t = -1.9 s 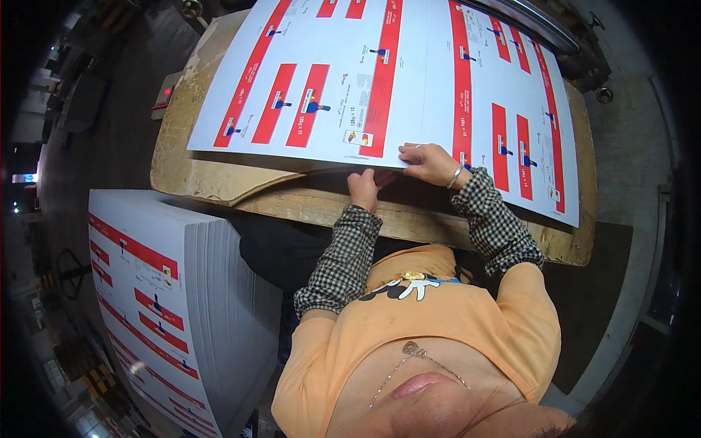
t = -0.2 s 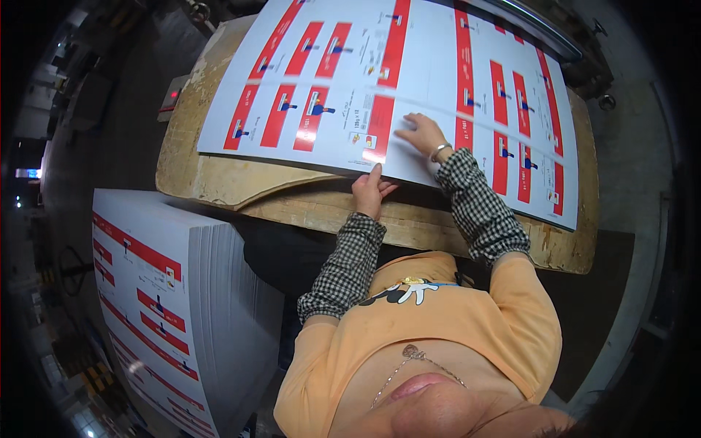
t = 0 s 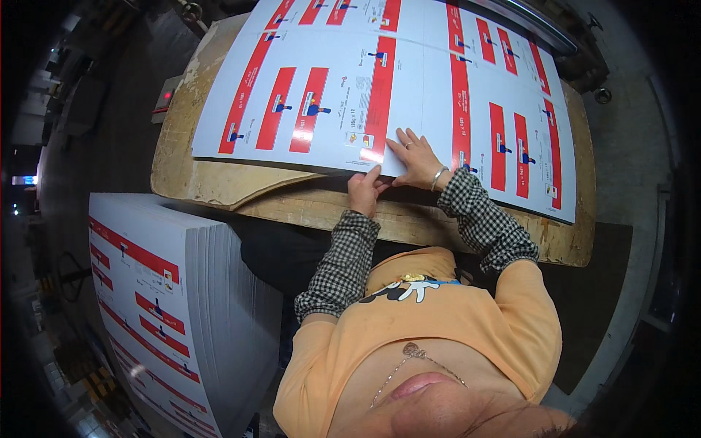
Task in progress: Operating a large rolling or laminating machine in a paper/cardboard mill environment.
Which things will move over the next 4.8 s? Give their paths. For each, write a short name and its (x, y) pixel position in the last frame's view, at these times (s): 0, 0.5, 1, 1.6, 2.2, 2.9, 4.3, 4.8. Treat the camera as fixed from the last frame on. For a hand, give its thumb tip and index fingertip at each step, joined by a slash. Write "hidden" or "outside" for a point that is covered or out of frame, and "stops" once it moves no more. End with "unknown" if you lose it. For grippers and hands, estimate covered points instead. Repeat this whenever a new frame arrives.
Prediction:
red and white printed sheet: (414, 93) (414, 69) (420, 42) hidden hidden hidden hidden hidden
red and white printed sheet: hidden hidden (402, 141) (412, 65) (421, 48) hidden hidden hidden
red and white printed sheet: hidden hidden hidden (396, 153) (396, 153) (410, 64) hidden hidden
red and white printed sheet: hidden hidden hidden hidden hidden hidden (426, 57) (434, 37)
right hand: (396, 175)/(393, 139) (406, 162)/(399, 147) (399, 128)/(407, 115) (412, 142)/(406, 133) (407, 130)/(407, 118) (409, 139)/(402, 128) (400, 157)/(394, 142) (396, 163)/(400, 137)

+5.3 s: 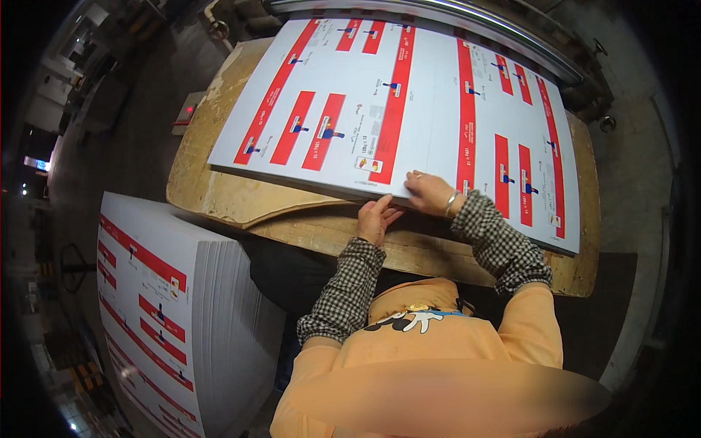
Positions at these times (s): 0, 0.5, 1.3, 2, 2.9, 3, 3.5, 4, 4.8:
stack of red and white printed sheets: (422, 109) (435, 104) (429, 95) (402, 88) (426, 79) (428, 81) (444, 91) (437, 79) (404, 167)
left hand: (388, 196)/(389, 197) (384, 175)/(388, 173) (213, 168)/(218, 166) (209, 153)/(213, 157) (218, 162)/(227, 175) (242, 162)/(253, 167) (361, 184)/(366, 186) (369, 179)/(372, 180) (375, 179)/(378, 176)
right hand: (414, 196)/(414, 189) (568, 216)/(570, 221) (598, 231)/(594, 232) (625, 222)/(620, 222) (586, 229)/(576, 247) (588, 232)/(579, 251) (576, 227)/(569, 246) (536, 181)/(543, 180) (415, 194)/(413, 180)

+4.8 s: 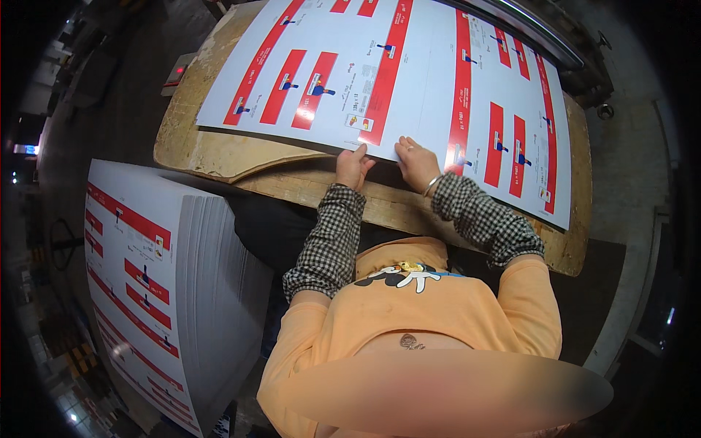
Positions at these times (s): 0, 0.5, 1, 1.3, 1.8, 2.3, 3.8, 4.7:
red and white printed sheet: (416, 71) (420, 59) (424, 37) (428, 6) hidden hidden hidden hidden
red and white printed sheet: hidden hidden (397, 130) (417, 72) (419, 65) (426, 18) hidden hidden
red and white printed sheet: hidden hidden hidden hidden hidden hidden (419, 58) (437, 5)
red and white printed sheet: hidden hidden hidden hidden hidden hidden (389, 150) (424, 70)
right hand: (402, 160)/(401, 146) (408, 143)/(410, 143) (400, 113)/(406, 107) (403, 164)/(397, 140) (407, 154)/(402, 145) (396, 165)/(395, 133) (408, 145)/(404, 132) (408, 146)/(406, 140)

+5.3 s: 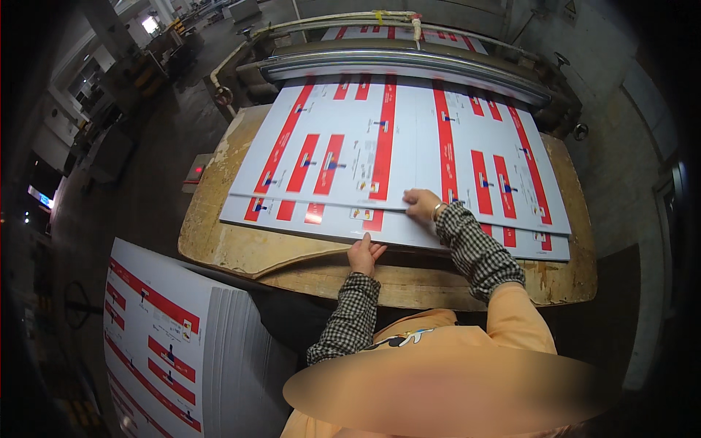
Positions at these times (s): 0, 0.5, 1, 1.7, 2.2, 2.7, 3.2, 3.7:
red and white printed sheet: (411, 134) (411, 91) hidden hidden hidden hidden hidden hidden
red and white printed sheet: (400, 228) (412, 154) (411, 148) (410, 85) hidden hidden hidden hidden
red and white printed sheet: hidden hidden (397, 241) (408, 147) (410, 134) (409, 93) hidden hidden
red and white printed sheet: hidden hidden hidden (394, 227) (394, 227) (409, 157) (405, 153) (414, 105)
right hand: (408, 209)/(408, 201) (412, 227)/(406, 221) (413, 232)/(407, 225) (413, 213)/(406, 210) (404, 206)/(406, 195) (409, 235)/(404, 223) (402, 236)/(400, 227) (405, 248)/(399, 223)

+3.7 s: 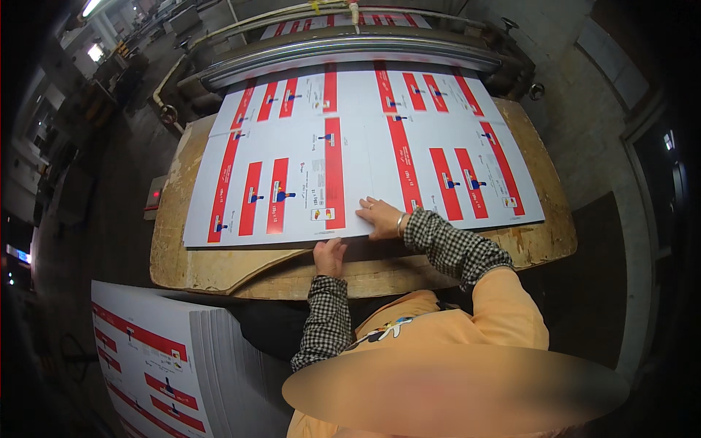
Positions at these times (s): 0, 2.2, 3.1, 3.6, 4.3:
red and white printed sheet: hidden (361, 164) (355, 108) (340, 71) hidden
red and white printed sheet: hidden hidden (355, 193) (352, 136) (354, 102)
right hand: (370, 236)/(360, 212) (369, 240)/(357, 208) (357, 205)/(358, 184) (371, 203)/(363, 197) (361, 234)/(356, 202)

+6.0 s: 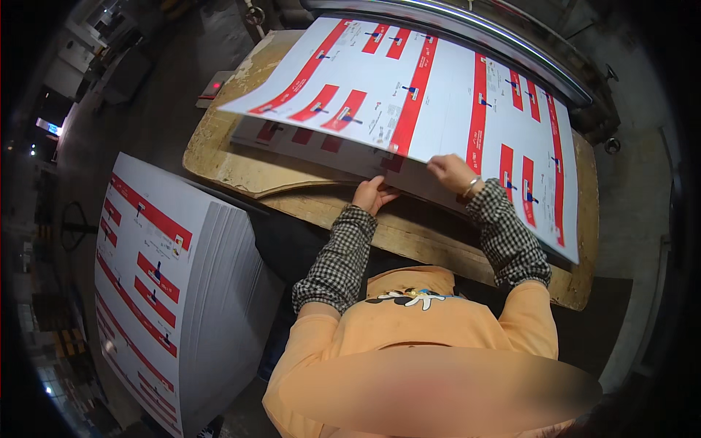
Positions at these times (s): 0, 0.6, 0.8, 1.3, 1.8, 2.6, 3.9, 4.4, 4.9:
red and white printed sheet: (438, 99) (439, 101) (444, 97) (461, 54) hidden hidden hidden hidden hidden
red and white printed sheet: hidden hidden (408, 185) (442, 117) (445, 107) (445, 40) hidden hidden hidden
red and white printed sheet: hidden hidden hidden hidden hidden hidden (440, 107) (443, 72) (443, 72)
red and white printed sheet: hidden hidden hidden hidden hidden hidden hidden (426, 145) (440, 102)
left hand: (386, 180)/(392, 177) (377, 182)/(382, 178) (380, 175)/(385, 178) (379, 188)/(381, 181) (374, 187)/(378, 179) (375, 188)/(384, 188) (378, 188)/(383, 185) (381, 183)/(385, 180) (381, 186)/(389, 183)
right hand: (429, 171)/(429, 167) (419, 186)/(423, 183) (423, 171)/(427, 168) (415, 190)/(415, 178) (410, 190)/(411, 184) (427, 175)/(421, 163) (417, 189)/(412, 174) (408, 201)/(411, 169) (426, 182)/(421, 174)

